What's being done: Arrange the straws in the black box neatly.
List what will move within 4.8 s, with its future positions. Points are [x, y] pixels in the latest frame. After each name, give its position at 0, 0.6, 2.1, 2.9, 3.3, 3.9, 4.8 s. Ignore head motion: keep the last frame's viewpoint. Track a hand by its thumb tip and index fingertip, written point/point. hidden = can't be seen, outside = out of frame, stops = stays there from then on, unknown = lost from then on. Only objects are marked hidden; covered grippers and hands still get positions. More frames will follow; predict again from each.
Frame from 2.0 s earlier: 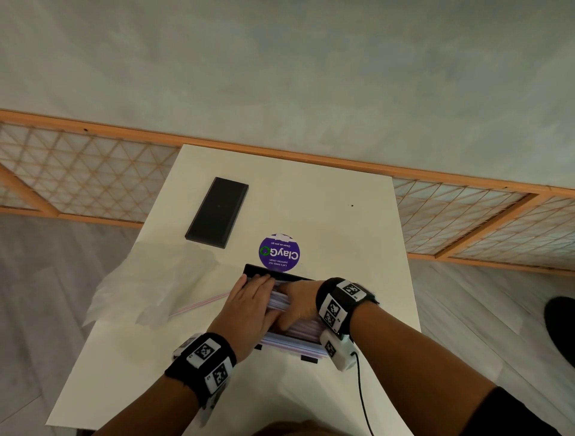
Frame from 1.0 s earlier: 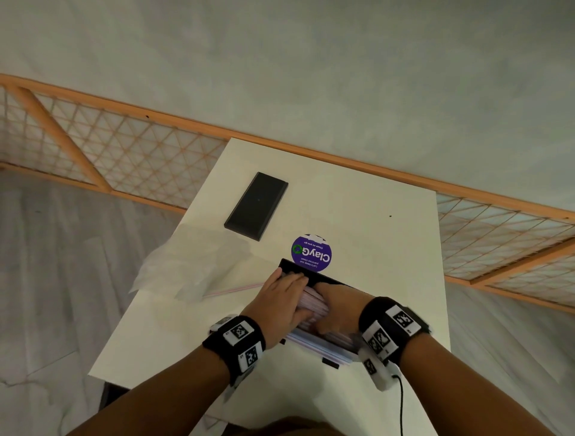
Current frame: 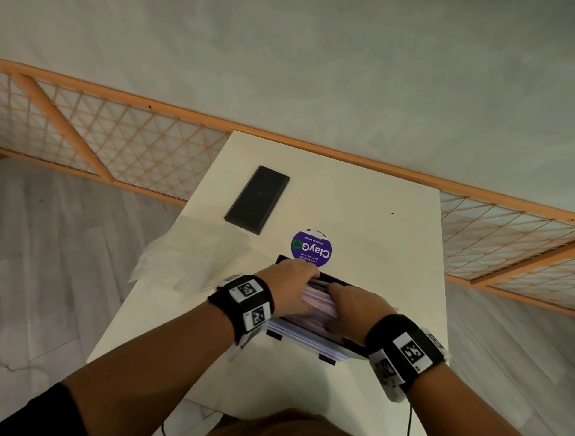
bunch of pink and blue straws: [319, 300] [303, 298] [308, 306] stops
single pale pink straw: [232, 283] [232, 283] [255, 288] [240, 326] [251, 325] [243, 318] [233, 266]
small handful of straws: [307, 341] [307, 341] [307, 341] [307, 341] [297, 343] [295, 338] [295, 302]
left hand: [311, 306]/[316, 279] [300, 318]/[298, 292] [244, 290]/[245, 286] [263, 318]/[255, 330] [277, 322]/[267, 329] [268, 320]/[265, 322] [257, 269]/[248, 277]
right hand: [326, 322]/[327, 299] [305, 323]/[307, 300] [320, 390]/[319, 371] [330, 358]/[332, 352] [332, 342]/[324, 336] [331, 339]/[325, 338] [312, 322]/[315, 295]

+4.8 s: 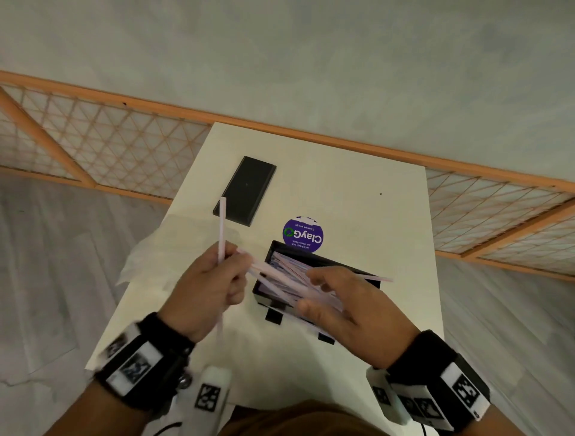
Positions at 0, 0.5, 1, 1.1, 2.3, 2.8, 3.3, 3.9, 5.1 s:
bunch of pink and blue straws: [296, 277] [320, 291] [332, 293] [319, 288] [313, 285] [313, 285] [313, 285] [326, 289] [313, 291]
single pale pink straw: [222, 256] [300, 259] hidden hidden hidden hidden hidden hidden hidden
single pale pink straw: hidden [317, 325] [317, 325] [317, 325] [299, 320] [307, 336] [257, 374] hidden hidden
left hand: [247, 258]/[239, 266] [301, 260]/[291, 258] [324, 277]/[327, 270] [297, 261]/[301, 255] [306, 327]/[302, 332] [310, 339]/[308, 340] [263, 368]/[259, 378] [306, 283]/[310, 286] [307, 301]/[312, 272]
right hand: [306, 304]/[308, 279] [333, 299]/[330, 284] [341, 307]/[333, 288] [339, 308]/[334, 296] [335, 325]/[329, 323] [335, 323]/[326, 319] [336, 324]/[330, 322] [371, 314]/[370, 310] [310, 331]/[315, 288]

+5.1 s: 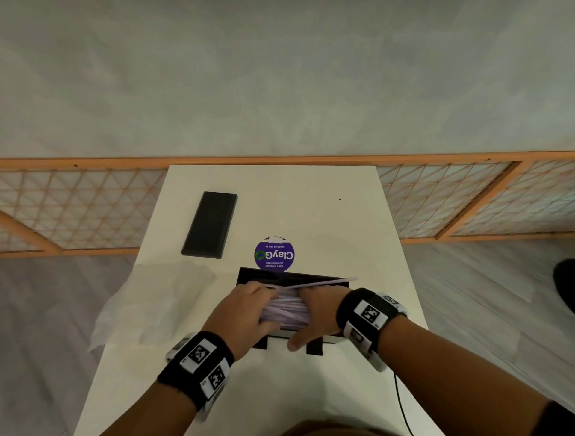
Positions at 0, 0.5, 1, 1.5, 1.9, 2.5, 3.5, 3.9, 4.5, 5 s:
bunch of pink and blue straws: [289, 307] [281, 307] [279, 306] [274, 304] [277, 304] [296, 299] [295, 299] [297, 298] [301, 297] [303, 300]
left hand: [281, 320]/[281, 290] [282, 320]/[276, 287] [282, 320]/[274, 293] [278, 319]/[272, 294] [282, 320]/[272, 300] [297, 297]/[263, 282] [280, 306]/[281, 297] [289, 286]/[281, 283] [301, 307]/[295, 288] [301, 309]/[299, 301]
right hand: [288, 348]/[290, 304] [293, 329]/[288, 298] [287, 323]/[287, 309] [278, 333]/[282, 302] [285, 337]/[282, 309] [320, 300]/[322, 294] [351, 283]/[343, 280] [349, 289]/[342, 279] [350, 291]/[341, 276] [343, 292]/[338, 276]

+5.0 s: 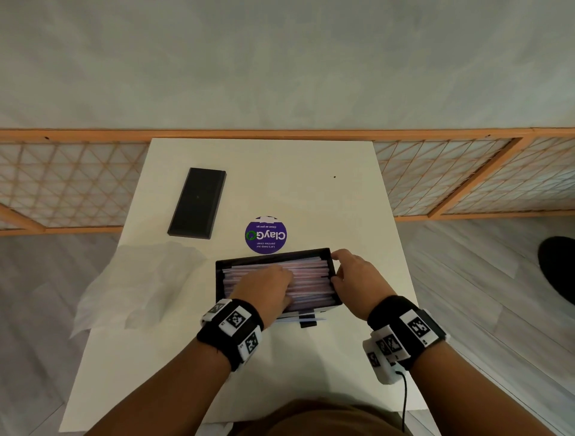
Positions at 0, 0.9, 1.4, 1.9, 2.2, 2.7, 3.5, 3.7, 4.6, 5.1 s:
bunch of pink and blue straws: [295, 283] [277, 285] [277, 285] [277, 285] [277, 285] [277, 285] [267, 282] [271, 278] [268, 277] [266, 283]
single pale pink straw: [289, 320] [274, 321] [274, 347] [280, 304] [276, 294] hidden hidden hidden hidden hidden
single pale pink straw: hidden hidden hidden [278, 324] [276, 324] [255, 339] hidden hidden hidden hidden
left hand: [293, 293]/[291, 284] [227, 330]/[222, 334] [231, 334]/[231, 330] [241, 343]/[234, 353] [242, 321]/[239, 336] [215, 341]/[218, 354] [260, 286]/[247, 272] [274, 282]/[249, 270] [268, 283]/[238, 265] [254, 291]/[247, 272]
right hand: [336, 275]/[331, 258] [319, 315]/[323, 319] [319, 335]/[314, 338] [329, 275]/[326, 282] [321, 266]/[318, 274] [321, 266]/[318, 267] [281, 288]/[284, 282] [290, 289]/[291, 275] [289, 290]/[279, 282] [282, 290]/[287, 287]

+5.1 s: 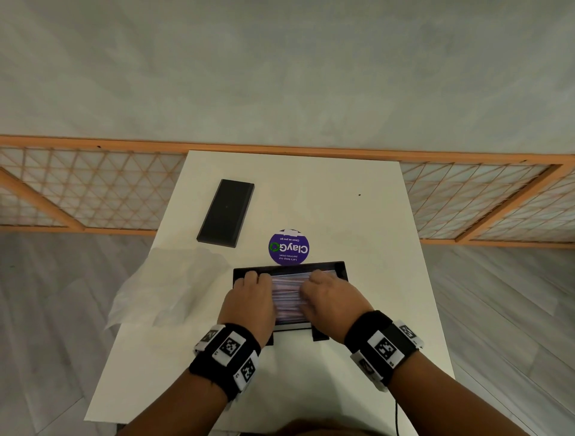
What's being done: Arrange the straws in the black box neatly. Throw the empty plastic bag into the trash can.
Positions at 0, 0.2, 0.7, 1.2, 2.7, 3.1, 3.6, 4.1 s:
empty clear plastic bag: [168, 289] [168, 289] [168, 289] [168, 289] [182, 304] [221, 362] [253, 405] [199, 426]
left hand: [277, 301]/[271, 282] [274, 300]/[271, 283] [285, 300]/[280, 279] [275, 299]/[279, 290] [186, 325]/[188, 304] [189, 355]/[198, 369] [268, 374]/[285, 371] [227, 435]/[198, 362]
right hand: [304, 302]/[309, 300] [301, 300]/[310, 307] [297, 306]/[304, 282] [304, 301]/[311, 285] [326, 385]/[331, 374] [316, 391]/[308, 351] outside/[225, 376] [200, 396]/[199, 397]

